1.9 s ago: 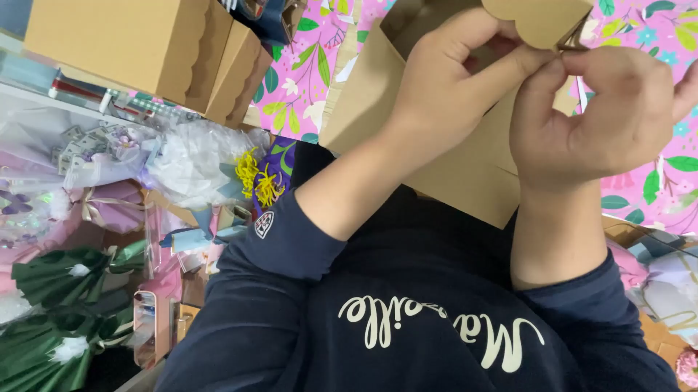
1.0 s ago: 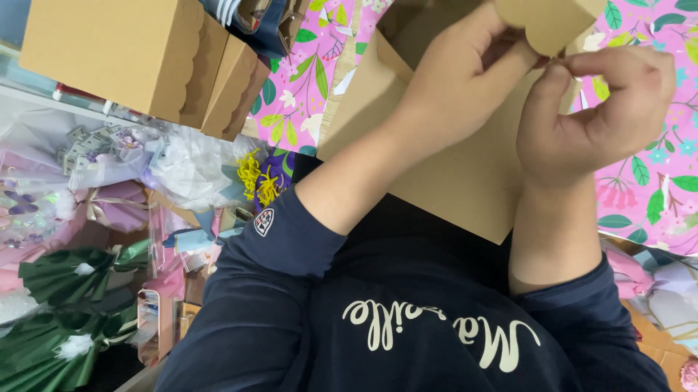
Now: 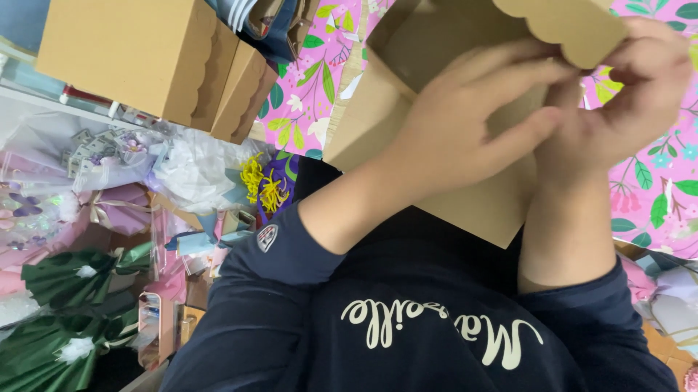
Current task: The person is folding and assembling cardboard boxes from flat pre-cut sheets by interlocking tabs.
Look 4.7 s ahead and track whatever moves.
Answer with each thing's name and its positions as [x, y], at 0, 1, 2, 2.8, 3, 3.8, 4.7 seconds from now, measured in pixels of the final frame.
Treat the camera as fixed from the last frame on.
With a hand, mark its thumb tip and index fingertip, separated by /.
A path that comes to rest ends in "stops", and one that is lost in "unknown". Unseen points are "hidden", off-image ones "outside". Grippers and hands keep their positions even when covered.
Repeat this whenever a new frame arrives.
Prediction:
brown cardboard box with scalloped lid: [496, 38] [461, 103] [434, 105] [432, 99] [426, 100] [429, 95] [425, 76]
left hand: [552, 114]/[575, 71] [431, 146]/[392, 112] [378, 138]/[383, 131] [399, 135]/[390, 133] [392, 126]/[383, 129] [392, 125]/[382, 130] [384, 136]/[393, 147]
right hand: [583, 46]/[599, 63] [408, 147]/[433, 136] [424, 120]/[436, 138] [436, 117]/[444, 136] [424, 118]/[434, 134] [447, 114]/[454, 157] [486, 148]/[459, 130]

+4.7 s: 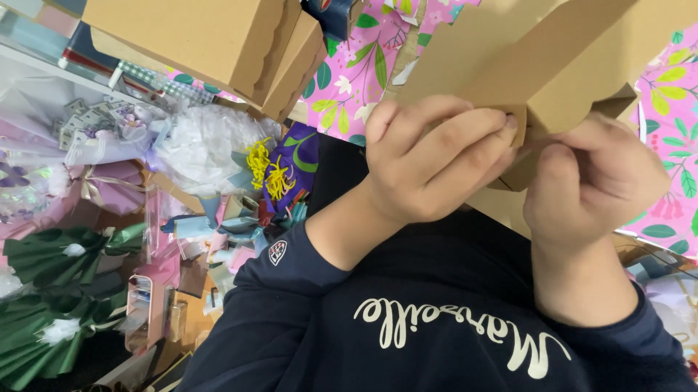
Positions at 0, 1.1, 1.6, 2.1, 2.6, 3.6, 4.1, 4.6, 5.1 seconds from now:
brown cardboard box with scalloped lid: [529, 65] [541, 57] [554, 54] [572, 32] [623, 28] [507, 61] [516, 80] [507, 66] [505, 69]
left hand: [496, 125]/[499, 137] [511, 111]/[547, 112] [513, 97]/[512, 107] [530, 77]/[548, 93] [539, 104]/[569, 93] [391, 147]/[387, 142] [417, 154]/[409, 145] [418, 148]/[405, 140] [421, 142]/[399, 139]
right hand: [565, 146]/[540, 125] [527, 101]/[520, 93] [544, 90]/[535, 72] [544, 75]/[557, 42] [557, 97]/[551, 82] [523, 131]/[503, 121] [485, 159]/[476, 152] [438, 152]/[450, 144] [437, 147]/[442, 145]

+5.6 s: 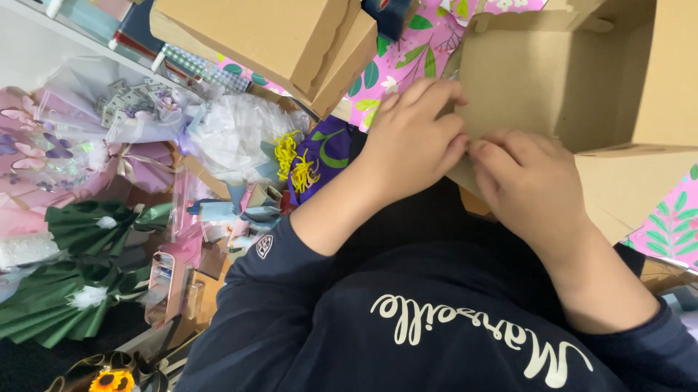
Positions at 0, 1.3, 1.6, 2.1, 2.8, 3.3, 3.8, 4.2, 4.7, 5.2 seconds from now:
brown cardboard box with scalloped lid: [573, 76] [579, 78] [586, 75] [609, 89] [606, 89] [608, 88] [598, 110] [616, 135] [625, 129] [573, 112]
left hand: [463, 137]/[446, 139] [474, 137]/[463, 142] [474, 143]/[466, 142] [482, 149]/[476, 149] [488, 140]/[480, 147] [492, 148]/[482, 147] [458, 115]/[468, 62] [494, 139]/[519, 95] [528, 151]/[541, 146] [523, 77]/[513, 41]
right hand: [484, 150]/[478, 150] [484, 159]/[486, 151] [483, 157]/[486, 154] [500, 153]/[503, 149] [504, 152]/[503, 149] [504, 154]/[505, 150] [578, 199]/[567, 205] [657, 226]/[663, 233] outside [659, 121]/[663, 99]

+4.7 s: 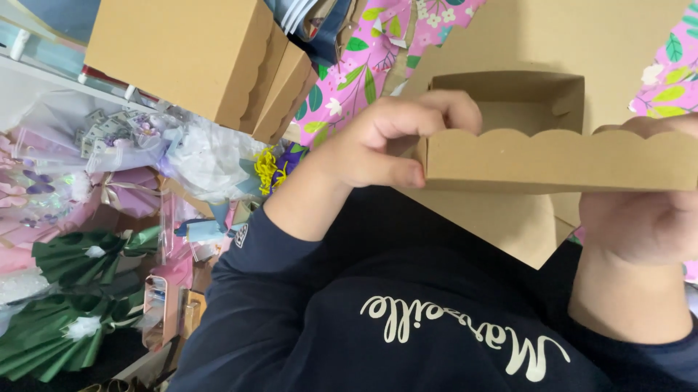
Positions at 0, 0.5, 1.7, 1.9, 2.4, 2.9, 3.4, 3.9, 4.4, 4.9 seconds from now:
brown cardboard box with scalloped lid: [534, 142] [498, 123] [497, 123] [493, 131] [489, 136] [446, 175] [417, 141] [394, 130] [295, 107] [283, 88]
brown cardboard box with scalloped lid: [180, 57] [180, 57] [180, 57] [180, 57] [180, 57] [180, 57] [119, 61] [141, 32] [162, 45] [192, 57]
left hand: [422, 180]/[444, 170] [441, 97]/[430, 62] [426, 107]/[407, 99] [426, 111]/[416, 68] [420, 110]/[422, 72] [372, 179]/[356, 98] [121, 153]/[107, 151] [146, 59]/[62, 43] [163, 71]/[78, 59] [174, 94]/[105, 87]
right hand: [675, 172]/[651, 146] [582, 124]/[583, 104] [576, 111]/[584, 107] [570, 115]/[561, 104] [559, 115]/[545, 87] [534, 185]/[527, 110] [499, 167]/[455, 131] [456, 151]/[426, 119] [347, 156]/[347, 93] [327, 124]/[348, 72]

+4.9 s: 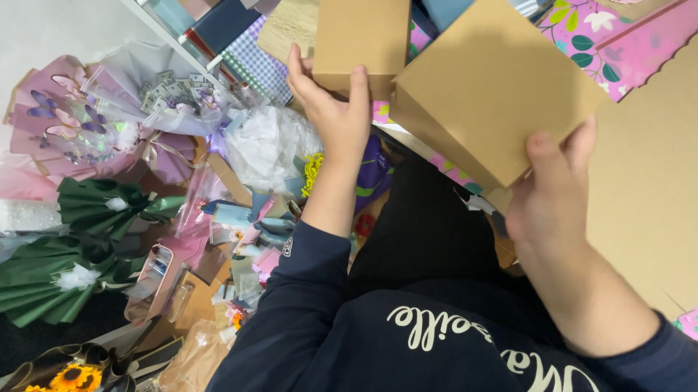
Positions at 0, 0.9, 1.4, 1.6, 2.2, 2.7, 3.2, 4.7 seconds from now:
brown cardboard box with scalloped lid: [493, 93] [490, 81] [463, 157] [464, 156] hidden hidden [382, 63] hidden
brown cardboard box with scalloped lid: [360, 46] [282, 53] [357, 62] [391, 66] [514, 82] [395, 48] outside outside
left hand: [357, 71]/[297, 46] [231, 58]/[240, 40] unknown
right hand: [540, 135]/[566, 95] [564, 99]/[594, 69] [614, 118]/[598, 68] [687, 139]/[614, 59] [630, 116]/[567, 70] [510, 60]/[455, 25] outside [597, 32]/outside

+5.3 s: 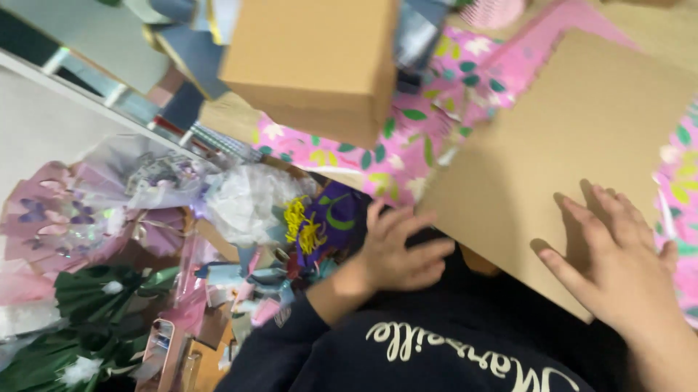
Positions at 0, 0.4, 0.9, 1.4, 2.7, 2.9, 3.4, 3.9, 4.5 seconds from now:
flat pre-cut cardboard sheet: [556, 163] [587, 150] [578, 155] [579, 158] [562, 157] [561, 164] [575, 144] [574, 137] [563, 140]
left hand: [443, 261]/[447, 243] [477, 255]/[502, 174] [502, 246]/[515, 166] [496, 236]/[506, 169] [466, 232]/[480, 192] [473, 224]/[478, 200] [505, 169]/[475, 168] [492, 137]/[505, 140] [514, 242]/[529, 166]
right hand: [538, 260]/[559, 202] [550, 295]/[579, 213] [573, 279]/[591, 223] [577, 279]/[592, 228] [577, 273]/[579, 252] [584, 267]/[583, 250] [632, 215]/[627, 201] [612, 185]/[640, 155] [505, 242]/[528, 185]

